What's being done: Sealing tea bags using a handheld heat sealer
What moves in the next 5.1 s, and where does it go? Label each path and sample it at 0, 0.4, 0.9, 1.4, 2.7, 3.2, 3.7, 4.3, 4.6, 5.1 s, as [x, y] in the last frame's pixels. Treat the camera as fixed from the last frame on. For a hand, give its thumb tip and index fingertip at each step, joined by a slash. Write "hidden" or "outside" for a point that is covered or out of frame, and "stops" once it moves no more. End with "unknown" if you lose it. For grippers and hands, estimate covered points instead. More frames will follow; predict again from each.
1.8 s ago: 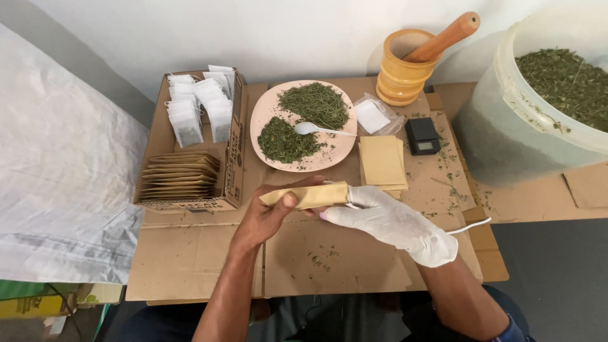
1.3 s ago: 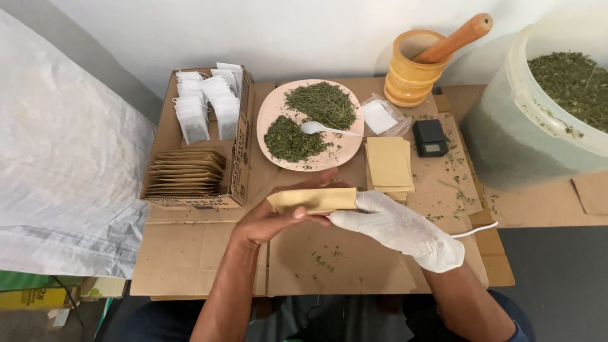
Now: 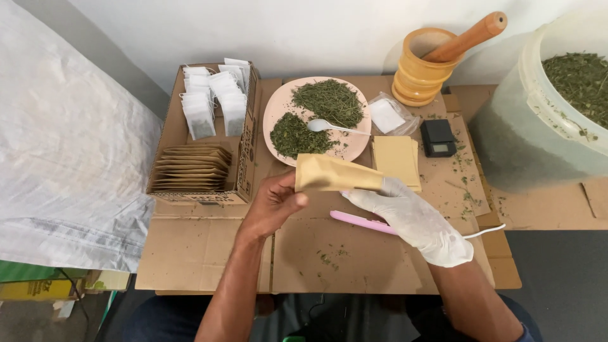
kraft paper pouch: [337, 175] [333, 177] [335, 180] [327, 182] [339, 211] [340, 216] [332, 223] [338, 212] [335, 216] [332, 218]
left hand: [309, 193]/[318, 169] [317, 197]/[320, 174] [325, 195]/[328, 186] [318, 196]/[324, 189] [326, 178]/[331, 173] [328, 187]/[333, 174] [317, 182]/[325, 178] [323, 190]/[329, 153] [322, 185]/[327, 182] [325, 187]/[325, 195]
right hand: [332, 195]/[311, 176] [339, 186]/[328, 176] [344, 187]/[341, 175] [359, 180]/[364, 168] [351, 186]/[346, 185] [354, 195]/[343, 184] [352, 197]/[338, 188] [358, 200]/[350, 172] [353, 185]/[353, 190] [344, 182]/[344, 189]

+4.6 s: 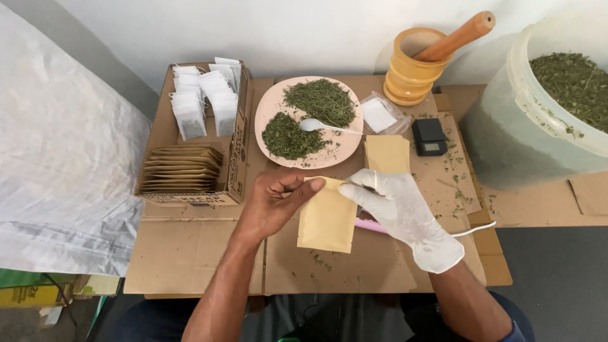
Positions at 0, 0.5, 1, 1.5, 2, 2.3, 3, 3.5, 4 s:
kraft paper pouch: [328, 215] [325, 217] [316, 193] [288, 189] [286, 186] [295, 192] [309, 204] stops
pink handheld heat sealer: [370, 222] [370, 222] [370, 222] [351, 216] [358, 187] [339, 192] [332, 190] stops
left hand: [315, 184]/[320, 180] [318, 186]/[318, 194] [311, 203]/[314, 196] [287, 199]/[287, 191] [284, 195]/[283, 192] [293, 203]/[294, 198] [303, 216]/[303, 211] stops
right hand: [346, 183]/[346, 188] [337, 181]/[337, 188] [348, 182]/[356, 164] [354, 237]/[369, 197] [362, 199]/[375, 165] [340, 209]/[349, 170] [331, 206]/[335, 180] stops

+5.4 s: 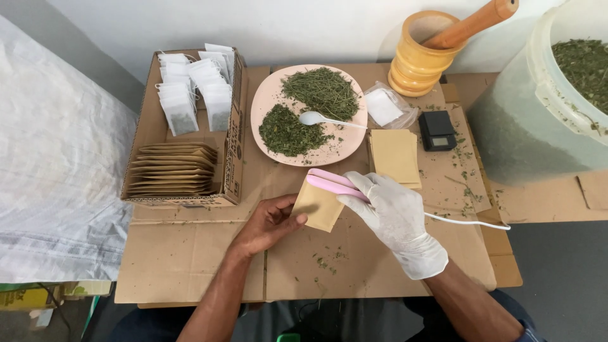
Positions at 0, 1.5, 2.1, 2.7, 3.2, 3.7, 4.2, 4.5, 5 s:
pink handheld heat sealer: [346, 187] [346, 187] [346, 187] [340, 192] [339, 200] [341, 196] [345, 195] stops
left hand: [301, 219]/[310, 203] [308, 219]/[312, 195] [302, 211]/[308, 189] [317, 225]/[316, 210] [318, 223]/[317, 209] [314, 222]/[315, 208] [313, 218]/[312, 200] stops
right hand: [342, 199]/[347, 180] [346, 195]/[348, 179] [346, 195]/[348, 180] [340, 194]/[341, 185] [343, 200]/[336, 202] [347, 199]/[337, 204] [351, 196]/[338, 203] [349, 193]/[340, 208] [348, 193]/[346, 213]

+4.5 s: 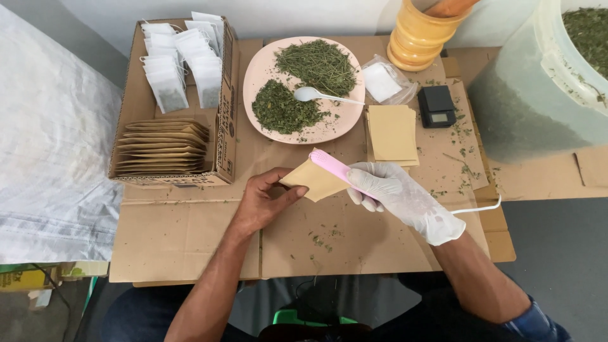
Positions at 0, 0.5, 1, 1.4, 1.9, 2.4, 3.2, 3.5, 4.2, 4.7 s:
left hand: [305, 194]/[305, 179] [306, 193]/[307, 177] [298, 185]/[307, 178] [298, 179]/[313, 173] [294, 178]/[308, 172] [296, 176]/[312, 169] [291, 175]/[308, 168] [288, 177]/[300, 159] [295, 179]/[306, 168] [295, 180]/[306, 173]
right hand: [346, 171]/[338, 187] [346, 171]/[344, 191] [346, 167]/[340, 176] [343, 166]/[347, 157] [345, 171]/[349, 154] [342, 172]/[346, 155] [344, 170]/[348, 155] [343, 172]/[347, 155] stops

